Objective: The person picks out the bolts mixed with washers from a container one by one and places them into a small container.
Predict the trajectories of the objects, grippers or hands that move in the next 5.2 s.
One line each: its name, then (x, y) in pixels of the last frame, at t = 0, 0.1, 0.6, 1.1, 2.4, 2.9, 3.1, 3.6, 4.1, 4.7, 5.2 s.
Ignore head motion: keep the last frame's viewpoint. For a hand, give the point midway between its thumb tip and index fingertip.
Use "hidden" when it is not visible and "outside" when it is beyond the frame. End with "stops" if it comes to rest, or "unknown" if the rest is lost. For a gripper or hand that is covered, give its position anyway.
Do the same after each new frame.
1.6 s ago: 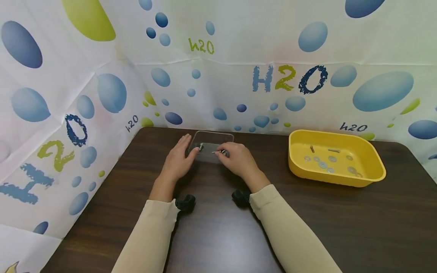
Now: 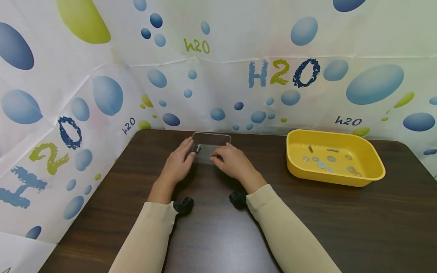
right hand: (206, 158) (206, 158) (206, 158) (207, 158) (283, 136) (301, 134) (304, 141) (309, 150) (308, 152) (306, 151) (302, 147)

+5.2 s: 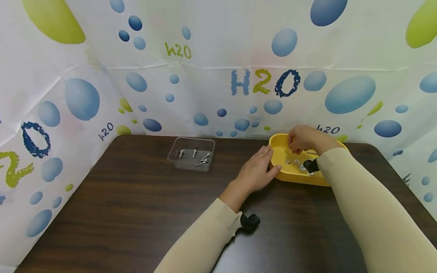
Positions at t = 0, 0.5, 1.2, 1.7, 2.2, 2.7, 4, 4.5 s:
short metal bolt: hidden (277, 140) (227, 133) (199, 144) (192, 152) (191, 156) hidden hidden
left hand: (271, 158) (260, 154) (201, 142) (176, 146) (172, 149) stops
right hand: (284, 149) (273, 140) (221, 133) (196, 146) (187, 152) (185, 156) (184, 163) (184, 164)

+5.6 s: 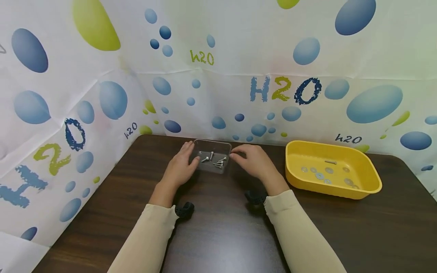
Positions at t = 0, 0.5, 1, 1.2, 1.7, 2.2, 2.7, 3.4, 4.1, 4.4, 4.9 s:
long silver bolt: (330, 162) (330, 162) (330, 162) (330, 162) (330, 162) (330, 162) (329, 159) hidden hidden (318, 154) (308, 148)
left hand: (192, 150) (221, 150) (268, 157) (282, 161) (288, 163) (288, 163) unknown
right hand: (227, 154) (266, 152) (302, 147) (313, 147) (324, 150) (322, 161) (321, 165) (325, 164) (316, 155) (312, 156) (303, 153)

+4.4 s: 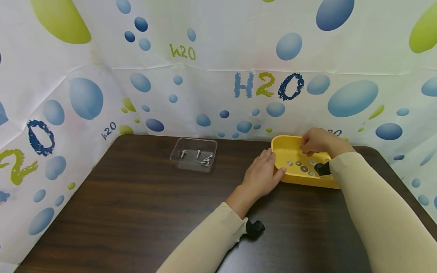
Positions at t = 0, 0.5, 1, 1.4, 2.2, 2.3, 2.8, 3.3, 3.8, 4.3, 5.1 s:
long silver bolt: (302, 149) (292, 145) (277, 136) (249, 129) (206, 138) (204, 139) (199, 152) (197, 156) (196, 158) (196, 160) hidden
right hand: (296, 151) (287, 149) (272, 137) (244, 129) (203, 137) (201, 139) (194, 149) (192, 154) (191, 158) (190, 160) (190, 162)

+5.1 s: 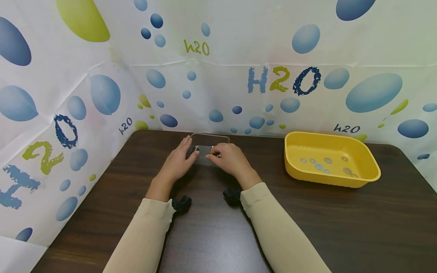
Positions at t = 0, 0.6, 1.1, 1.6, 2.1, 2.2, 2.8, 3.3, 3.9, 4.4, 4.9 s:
left hand: (190, 144) (190, 144) (190, 144) (190, 143) (193, 142) (194, 142) (205, 141) (245, 149) (291, 166) unknown
right hand: (203, 157) (203, 157) (203, 156) (203, 150) (221, 135) (232, 134) (304, 146) (306, 167) (297, 170) (308, 166) (306, 169)

